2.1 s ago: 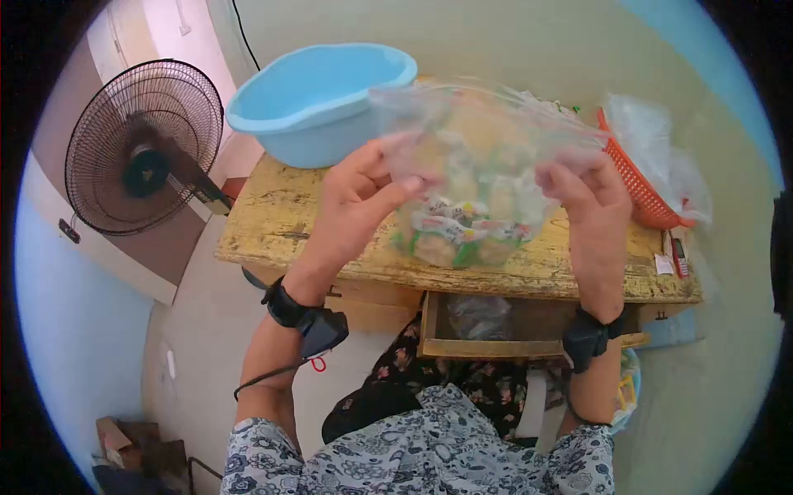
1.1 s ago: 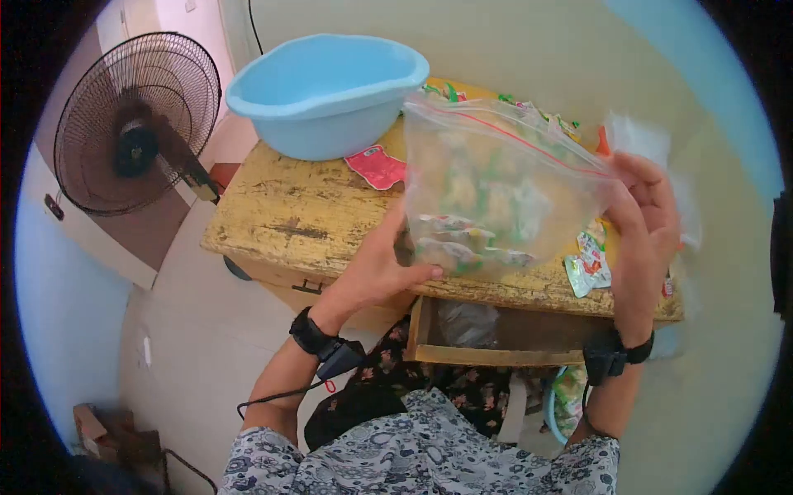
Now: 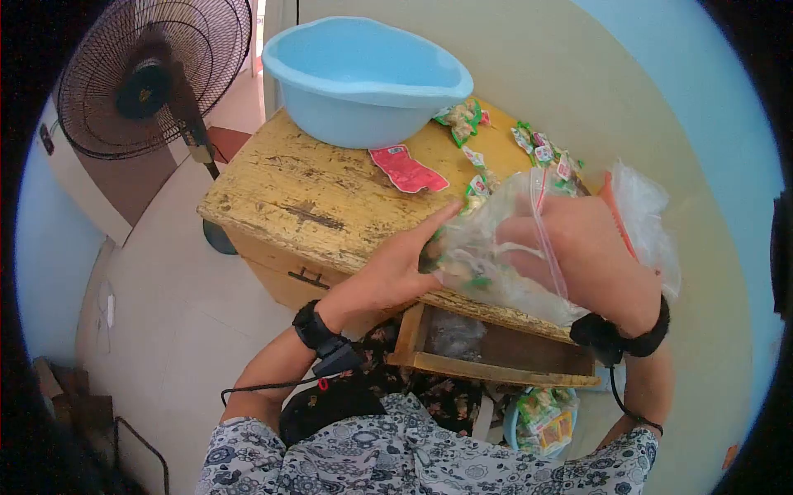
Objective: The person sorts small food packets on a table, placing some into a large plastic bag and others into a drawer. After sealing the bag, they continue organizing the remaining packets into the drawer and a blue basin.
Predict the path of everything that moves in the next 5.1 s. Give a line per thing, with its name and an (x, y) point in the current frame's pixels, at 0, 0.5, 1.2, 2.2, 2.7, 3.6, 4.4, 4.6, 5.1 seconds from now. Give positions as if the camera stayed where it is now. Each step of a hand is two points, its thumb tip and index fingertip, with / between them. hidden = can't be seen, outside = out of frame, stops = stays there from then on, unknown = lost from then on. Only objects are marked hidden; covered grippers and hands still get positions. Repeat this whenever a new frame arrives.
clear zip bag filled with green snack packets: (502, 245) (496, 250) (500, 256) (493, 233) (506, 221) (533, 225) (570, 231) (572, 234) (573, 266)
left hand: (451, 284)/(454, 204) (458, 287)/(458, 203) (459, 285)/(466, 236) (447, 243)/(450, 224) (453, 235)/(462, 196) (508, 152)/(513, 121) (525, 127)/(528, 134) (541, 135)/(536, 127) (641, 230)/(645, 206)
right hand: (518, 253)/(514, 242) (508, 252)/(519, 246) (527, 266)/(537, 267) (522, 259)/(508, 220) (587, 258)/(600, 189) (605, 218)/(621, 178) (646, 219)/(637, 210) (643, 223)/(637, 215) (644, 225)/(640, 221)

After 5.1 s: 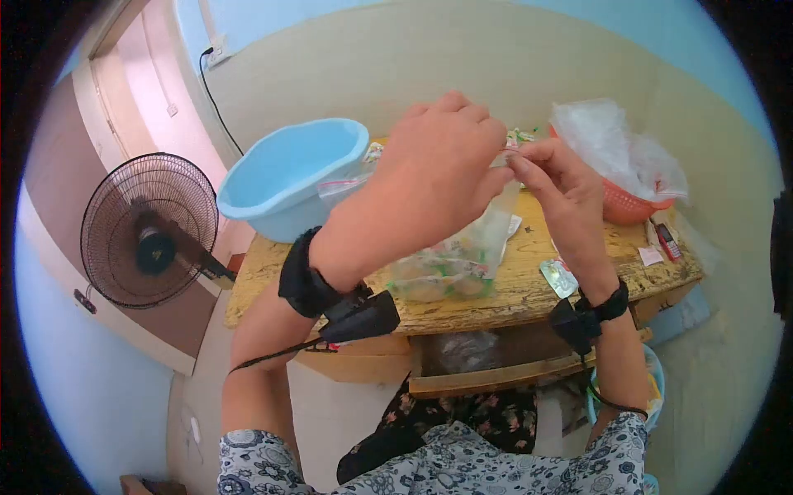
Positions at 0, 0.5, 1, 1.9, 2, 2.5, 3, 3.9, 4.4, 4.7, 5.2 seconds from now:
clear zip bag filled with green snack packets: (449, 251) (451, 227) (441, 217) (438, 228) (437, 231) (420, 223) (426, 229) (437, 258) (460, 268) (451, 267) (441, 273)
left hand: (502, 171)/(489, 146) (389, 168)/(375, 160) (361, 163)/(356, 166) (352, 183)/(358, 161) (357, 196)/(360, 180) (324, 168)/(330, 168) (372, 220)/(378, 185) (393, 244)/(397, 220) (449, 298)/(458, 225) (429, 291)/(427, 248) (421, 287)/(424, 271)
right hand: (515, 161)/(514, 160) (533, 168)/(530, 169) (522, 153)/(524, 142) (520, 175)/(528, 176) (521, 173)/(527, 175) (517, 152)/(511, 154) (513, 156)/(508, 154) (480, 215)/(486, 218) (477, 249)/(479, 249) (483, 258)/(488, 261) (489, 260)/(492, 255)

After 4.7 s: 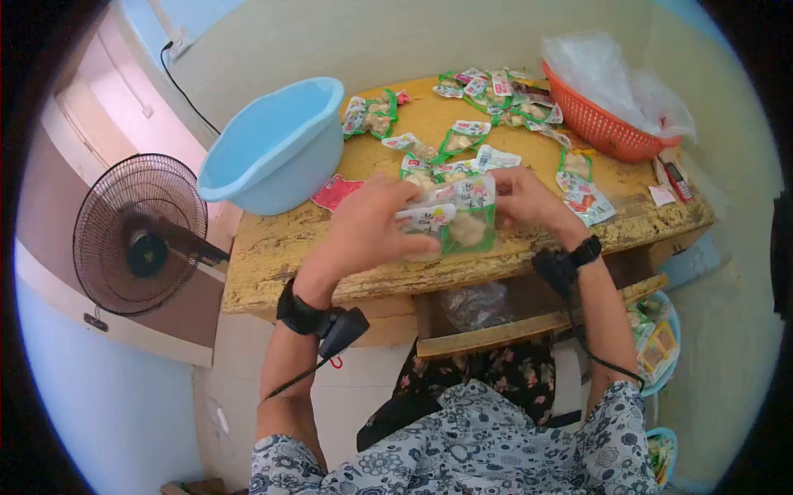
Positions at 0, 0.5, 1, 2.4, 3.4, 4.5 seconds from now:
clear zip bag filled with green snack packets: (449, 215) (435, 223) (431, 235) (529, 387) (664, 334) (630, 323)
left hand: (426, 244)/(419, 196) (417, 241)/(419, 222) (418, 249)/(420, 231) (555, 366)/(569, 354) (578, 384)/(572, 363) (557, 369)/(559, 353)
right hand: (483, 203)/(489, 205) (489, 203)/(493, 198) (468, 209)/(469, 212) (574, 377)/(575, 362) (686, 345)/(682, 340) (649, 308)/(652, 318)

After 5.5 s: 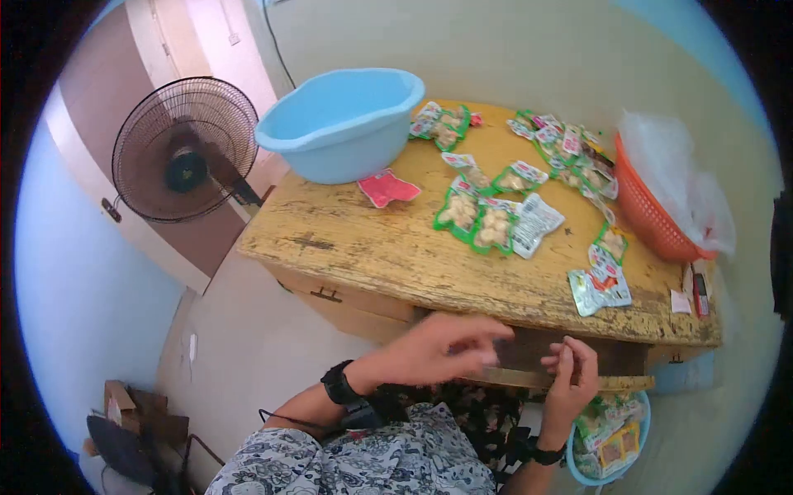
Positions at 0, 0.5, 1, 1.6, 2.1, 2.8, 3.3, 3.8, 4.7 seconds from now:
clear zip bag with red seal: hidden hidden hidden (665, 165) (494, 238) (449, 267) (424, 263) (403, 270) (370, 218)
left hand: (490, 360)/(511, 334) (395, 245)/(399, 233) (401, 251)/(403, 244) (403, 252)/(406, 244) (429, 274)/(421, 224) (397, 260)/(396, 236) (356, 248)/(352, 227) (336, 252)/(325, 227) (379, 246)/(370, 219)
right hand: (566, 350)/(566, 340) (542, 346)/(542, 337) (675, 263)/(678, 253) (650, 206)/(654, 195) (478, 312)/(471, 295) (491, 302)/(502, 280) (501, 300)/(529, 273) (484, 290)/(490, 266) (385, 232)/(388, 228)

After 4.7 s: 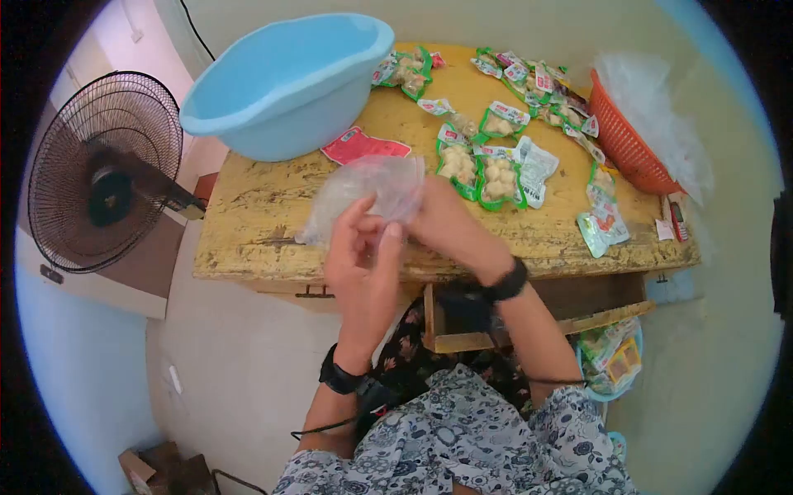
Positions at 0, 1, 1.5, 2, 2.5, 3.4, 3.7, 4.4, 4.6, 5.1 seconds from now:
clear zip bag with red seal: (365, 196) (403, 194) (397, 199) (412, 202) (455, 212) (483, 233) (481, 221) (407, 225) (409, 218) (403, 216)
green snack packet with white label: (499, 177) (513, 237) (512, 246) (525, 263) (573, 269) (554, 243) (510, 245) (440, 220) (444, 221) (437, 225)
left hand: (392, 230)/(370, 197) (435, 239)/(431, 233) (412, 226)/(414, 227) (426, 239)/(425, 238) (472, 257)/(470, 249) (501, 283)/(507, 271) (503, 279)/(509, 265) (445, 262)/(446, 252) (448, 251)/(447, 242) (440, 255)/(437, 244)
right hand: (387, 209)/(386, 202) (547, 256)/(546, 241) (522, 252)/(527, 193) (529, 281)/(528, 221) (582, 278)/(590, 243) (567, 263)/(565, 261) (522, 269)/(511, 270) (475, 251)/(466, 254) (515, 191)/(510, 198) (474, 169)/(443, 151)

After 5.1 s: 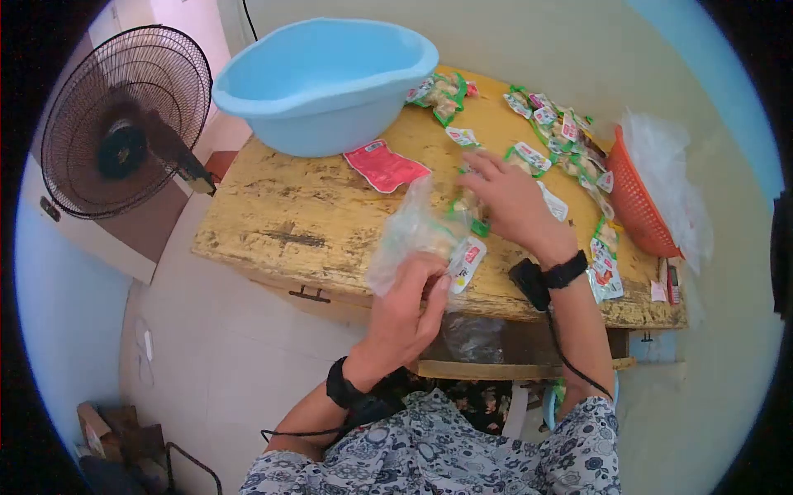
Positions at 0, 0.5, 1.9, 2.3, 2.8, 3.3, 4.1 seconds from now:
clear zip bag with red seal: (415, 239) (417, 239) (421, 245) (409, 243) (419, 205) (502, 189) (496, 252)
green snack packet with white label: (446, 254) (448, 253) hidden (413, 267) (405, 223) (445, 249) (486, 276)
green snack packet with white label: (471, 204) (512, 228) (423, 240) (425, 237) (436, 198) (454, 208) (473, 220)
left hand: (444, 283)/(443, 272) (446, 278)/(445, 273) (460, 294)/(462, 282) (448, 304)/(455, 286) (360, 211)/(352, 186) (471, 254)/(473, 196) (481, 311)/(494, 254)
right hand: (489, 205)/(463, 182) (528, 236)/(526, 205) (460, 286)/(454, 262) (469, 239)/(468, 226) (497, 152)/(494, 154) (553, 110)/(545, 90) (572, 275)/(571, 268)

